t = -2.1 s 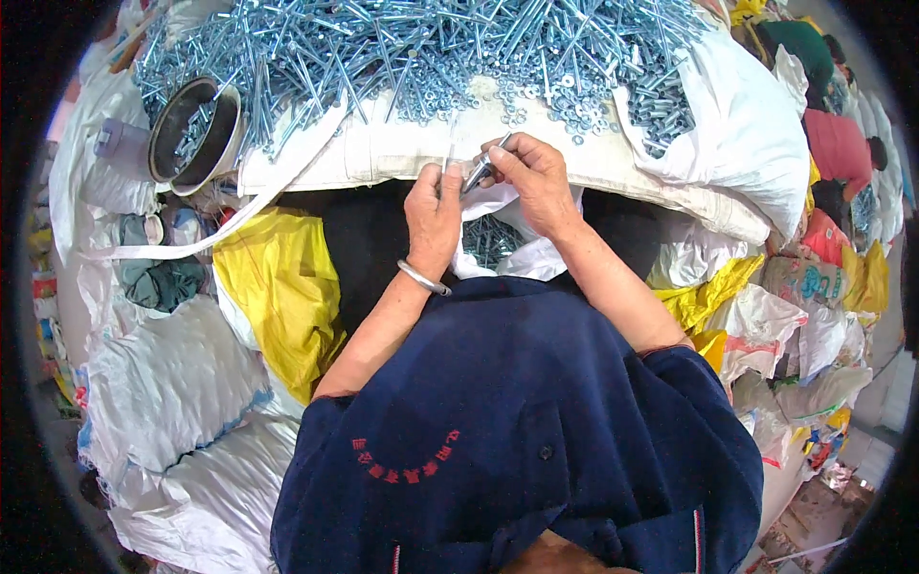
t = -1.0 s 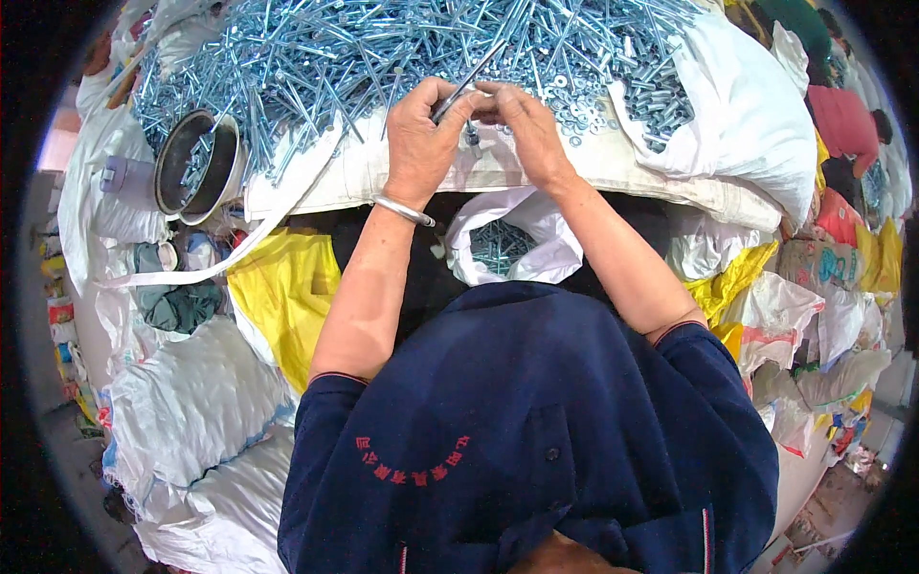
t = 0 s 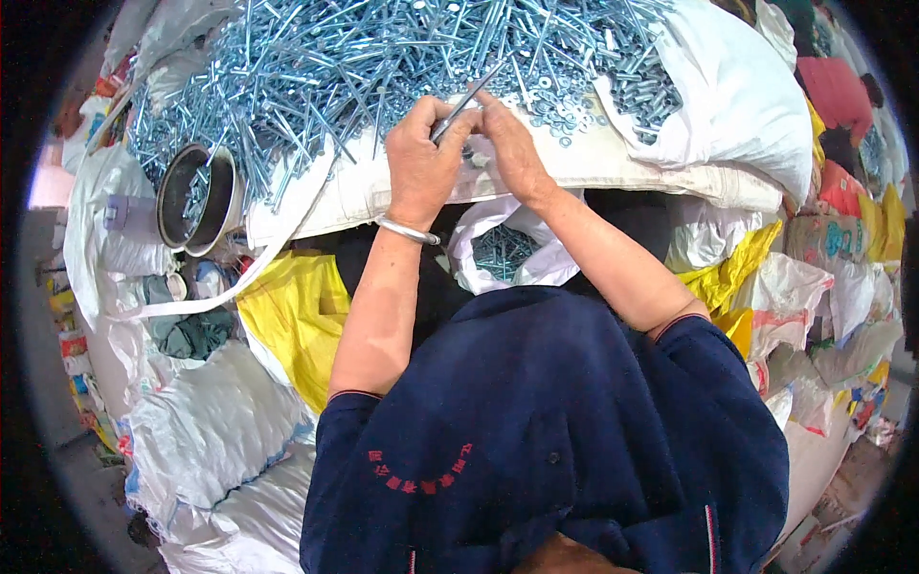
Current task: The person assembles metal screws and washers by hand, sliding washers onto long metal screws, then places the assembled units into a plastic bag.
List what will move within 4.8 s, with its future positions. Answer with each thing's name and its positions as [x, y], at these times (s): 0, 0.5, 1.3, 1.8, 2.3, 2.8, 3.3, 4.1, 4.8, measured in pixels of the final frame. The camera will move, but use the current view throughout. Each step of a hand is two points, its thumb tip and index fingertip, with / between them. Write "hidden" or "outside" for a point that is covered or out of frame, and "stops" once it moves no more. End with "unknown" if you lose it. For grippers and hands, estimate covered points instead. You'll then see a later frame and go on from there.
long metal screw: [467, 100] [458, 105] [441, 145] [482, 190] [501, 196] [535, 195] [513, 213] [471, 187] [468, 184]
left hand: [474, 114]/[456, 124] [469, 118]/[448, 128] [460, 166]/[462, 176] [500, 213]/[491, 215] [500, 215]/[508, 217] [523, 223]/[526, 225] [509, 220]/[504, 216] [455, 200]/[481, 213] [451, 204]/[477, 216]
right hand: [493, 106]/[473, 97] [487, 125]/[471, 122] [473, 220]/[466, 239] [512, 220]/[516, 213] [630, 118]/[627, 108] [571, 165]/[551, 169] [528, 195]/[513, 182] [552, 146]/[554, 139] [507, 128]/[502, 123]

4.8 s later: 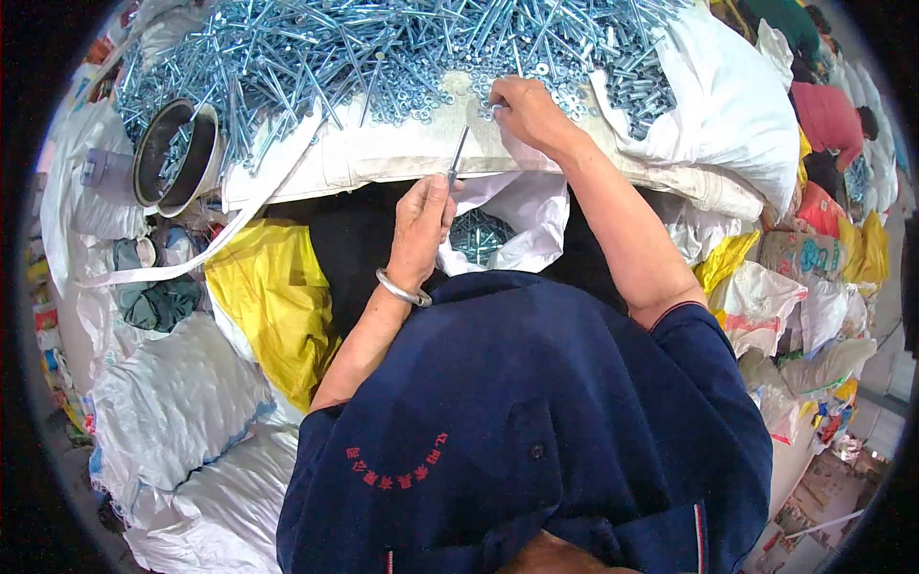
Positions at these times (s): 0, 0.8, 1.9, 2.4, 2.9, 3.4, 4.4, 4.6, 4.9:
long metal screw: [457, 158] [474, 167] [467, 164] [469, 166] [461, 159] [447, 160] [483, 173] [476, 178] [484, 187]
small metal washer: [497, 106] [505, 122] [461, 175] [464, 176] [455, 172] [443, 171] hidden hidden hidden
small metal nut: hidden hidden hidden hidden hidden [462, 81] [512, 142] [510, 152] [509, 158]
left hand: [438, 176]/[463, 191] [460, 188]/[472, 202] [446, 178]/[463, 191] [450, 181]/[460, 205] [446, 178]/[454, 201] [438, 177]/[451, 196] [469, 189]/[462, 196] [467, 199]/[450, 198] [467, 200]/[469, 213]
right hand: [500, 109]/[495, 104] [510, 133]/[506, 121] [525, 106]/[517, 89] [496, 64]/[494, 57] [463, 82]/[461, 74] [468, 90]/[461, 79] [516, 141]/[506, 133] [514, 150]/[506, 144] [514, 154]/[503, 151]

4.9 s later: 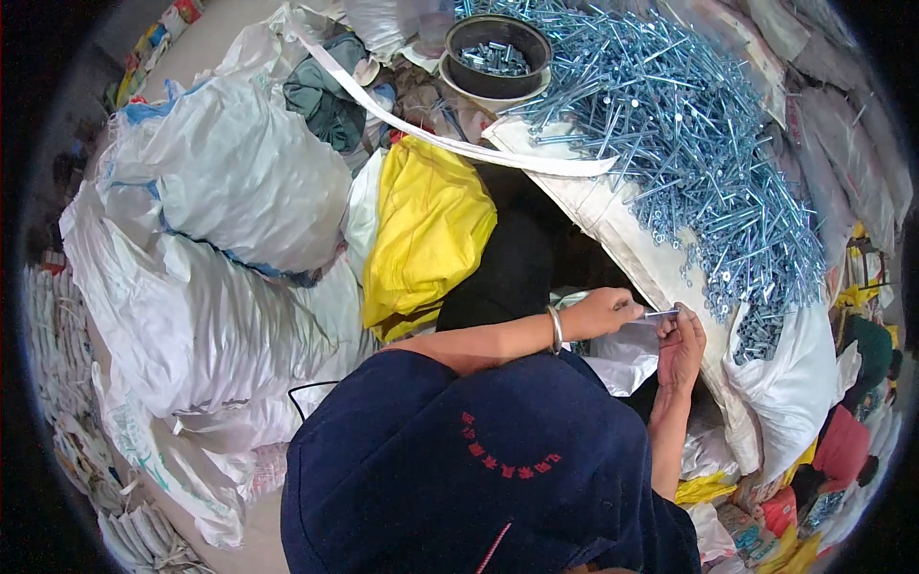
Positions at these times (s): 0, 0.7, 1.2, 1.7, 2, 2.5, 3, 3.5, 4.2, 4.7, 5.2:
long metal screw: [650, 314] [642, 313] [657, 327] [672, 354] [649, 368] [634, 367] [635, 369] [634, 383] [638, 387] [633, 383] [660, 351]
metal screw sleeve: hidden hidden hidden hidden [629, 388] [626, 390] [623, 392] [621, 394] [627, 391] [622, 391] [646, 371]
left hand: [640, 312]/[628, 320] [626, 302]/[626, 295] [662, 309]/[653, 340] [692, 338]/[682, 355] [676, 355]/[666, 359] [656, 365]/[648, 368] [657, 364]/[646, 369] [659, 370]/[646, 371] [660, 376]/[647, 376] [653, 372]/[640, 373] [683, 329]/[676, 335]
right hand: [682, 312]/[676, 304] [631, 323]/[631, 312] [647, 349]/[649, 339] [655, 366]/[653, 362] [641, 373]/[636, 374] [612, 378]/[615, 379] [626, 373]/[620, 364] [662, 378]/[631, 359] [660, 384]/[631, 363] [657, 380]/[626, 369] [687, 371]/[657, 348]

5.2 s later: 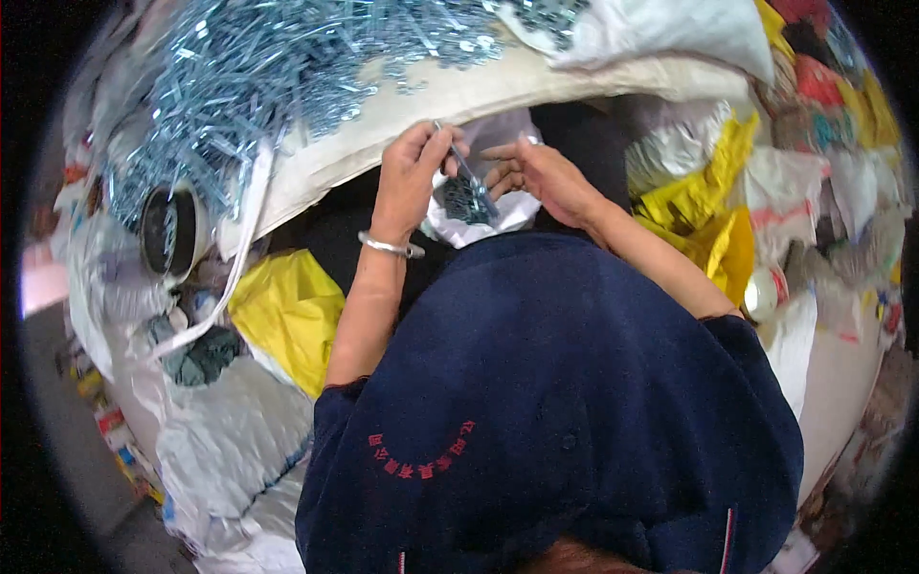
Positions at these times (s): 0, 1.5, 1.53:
long metal screw: [464, 168] [404, 151] [415, 157]
metal screw sleeve: [480, 197] [424, 172] [433, 175]
left hand: [446, 131]/[458, 137] [368, 99]/[373, 108] [377, 104]/[381, 113]
right hand: [522, 132]/[482, 155] [404, 138]/[396, 161] [409, 146]/[404, 166]

